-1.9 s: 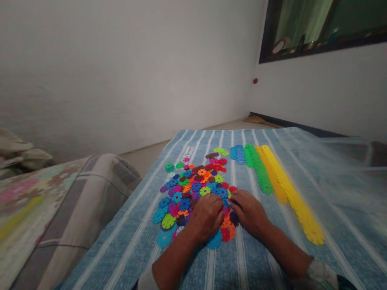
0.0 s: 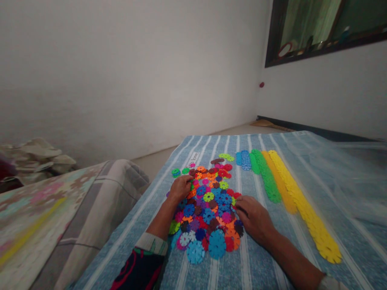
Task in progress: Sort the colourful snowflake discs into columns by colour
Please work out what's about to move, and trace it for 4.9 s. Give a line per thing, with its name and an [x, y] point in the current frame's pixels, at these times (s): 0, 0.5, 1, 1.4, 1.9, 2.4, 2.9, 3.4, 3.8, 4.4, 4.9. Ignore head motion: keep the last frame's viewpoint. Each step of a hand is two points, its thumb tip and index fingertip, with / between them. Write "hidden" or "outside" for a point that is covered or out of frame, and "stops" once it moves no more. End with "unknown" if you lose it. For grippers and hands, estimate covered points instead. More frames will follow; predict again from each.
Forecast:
green snowflake disc: [189, 188] [189, 188] [189, 188] [189, 188] [189, 188] [191, 191] [189, 188] [190, 186] [228, 205] [269, 193] [274, 197]
left hand: [188, 184]/[195, 182] [186, 186]/[190, 180] [187, 196]/[189, 191] [187, 194]/[190, 185] [188, 191]/[187, 186] [188, 190]/[187, 192] [188, 194]/[187, 186] [190, 191]/[190, 187] [226, 208]/[229, 209] [191, 184]/[193, 186] [182, 189]/[183, 187]
right hand: [239, 209]/[233, 209] [239, 210]/[234, 209] [239, 209]/[234, 209] [238, 207]/[234, 208] [237, 206]/[234, 207] [238, 209]/[234, 209] [239, 209]/[234, 209] [239, 209]/[234, 209] [237, 208]/[234, 201] [277, 190]/[275, 196] [281, 192]/[280, 198]

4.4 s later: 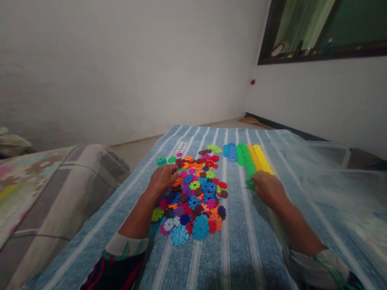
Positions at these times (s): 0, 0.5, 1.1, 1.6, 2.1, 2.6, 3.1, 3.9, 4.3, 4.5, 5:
green snowflake disc: [250, 183] [254, 187] hidden hidden hidden [256, 188] stops
green snowflake disc: hidden [172, 177] hidden hidden [175, 171] [208, 189] [225, 191] [254, 185] hidden hidden hidden
left hand: [177, 174]/[178, 176] [166, 179]/[167, 177] [174, 181]/[170, 184] [175, 179]/[173, 179] [172, 169]/[170, 174] [205, 181]/[206, 183] [219, 187]/[219, 189] [216, 190]/[216, 196] [208, 183]/[208, 187] [202, 178]/[202, 182] [197, 178]/[196, 182]
right hand: [257, 181]/[254, 186] [260, 183]/[259, 188] [243, 188]/[241, 189] [237, 190]/[236, 193] [233, 192]/[231, 193] [221, 192]/[217, 189] [231, 188]/[230, 193] [257, 181]/[254, 181] [248, 184]/[250, 190] stops

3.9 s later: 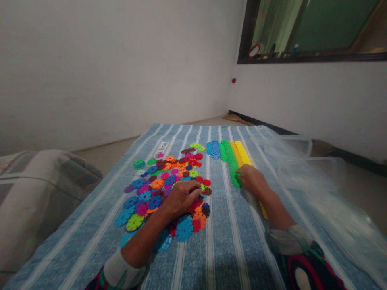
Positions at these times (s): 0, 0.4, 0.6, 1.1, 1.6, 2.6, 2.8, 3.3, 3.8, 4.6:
lime snowflake disc: [170, 190] [170, 190] [170, 190] [170, 190] [170, 190] [172, 188] [166, 187] [159, 183] [154, 179] [167, 183]
left hand: [199, 190]/[200, 197] [191, 184]/[191, 188] [184, 180]/[184, 184] [179, 180]/[178, 184] [194, 203]/[198, 198] [177, 191]/[176, 194] [168, 190]/[168, 194] [160, 185]/[166, 184] [155, 181]/[157, 181] [166, 187]/[172, 178]
right hand: [239, 176]/[236, 177] [231, 181]/[233, 186] [231, 181]/[234, 187] [229, 181]/[232, 186] [208, 199]/[205, 198] [206, 200]/[203, 199] [206, 200]/[204, 199] [206, 200]/[204, 200] [206, 200]/[203, 198] [205, 199]/[202, 196]

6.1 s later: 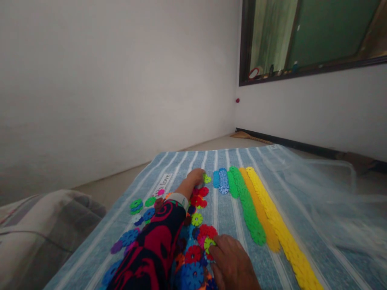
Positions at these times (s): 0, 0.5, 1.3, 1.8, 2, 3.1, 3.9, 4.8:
lime snowflake disc: [202, 178] [203, 177] [206, 178] [208, 178] [208, 178] [211, 173] hidden [209, 175]
left hand: [199, 180]/[204, 176] [197, 181]/[201, 177] [200, 179]/[207, 176] [204, 183]/[208, 178] [205, 183]/[209, 180] [210, 176]/[212, 172] [209, 176]/[212, 174] [195, 206]/[195, 210]

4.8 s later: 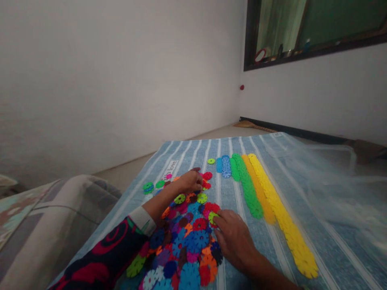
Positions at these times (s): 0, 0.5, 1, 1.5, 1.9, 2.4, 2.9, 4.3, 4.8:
lime snowflake disc: [202, 198] [203, 199] [202, 193] [207, 164] [210, 162] [211, 163] stops
left hand: [199, 188]/[199, 192] [201, 204]/[200, 202] [198, 193]/[198, 196] [203, 166]/[205, 165] [207, 164]/[208, 161] [210, 166]/[209, 161] [211, 165]/[211, 162] [214, 218]/[206, 216] [213, 226]/[210, 222]
right hand: [220, 232]/[212, 226] [221, 228]/[216, 217] [222, 227]/[215, 220] [221, 228]/[212, 216] [219, 226]/[212, 219] [220, 228]/[211, 218] [219, 227]/[212, 219] [224, 225]/[216, 213] [222, 226]/[215, 218]

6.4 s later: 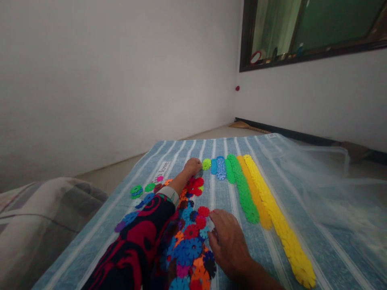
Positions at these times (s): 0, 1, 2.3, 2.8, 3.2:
left hand: [200, 168]/[202, 169] [192, 176]/[194, 178] [151, 220]/[155, 221] [158, 228]/[160, 234] [176, 236]/[178, 238]
right hand: [216, 232]/[208, 217] [214, 234]/[206, 223] [207, 254]/[201, 235] [207, 254]/[203, 238] [207, 255]/[202, 239]

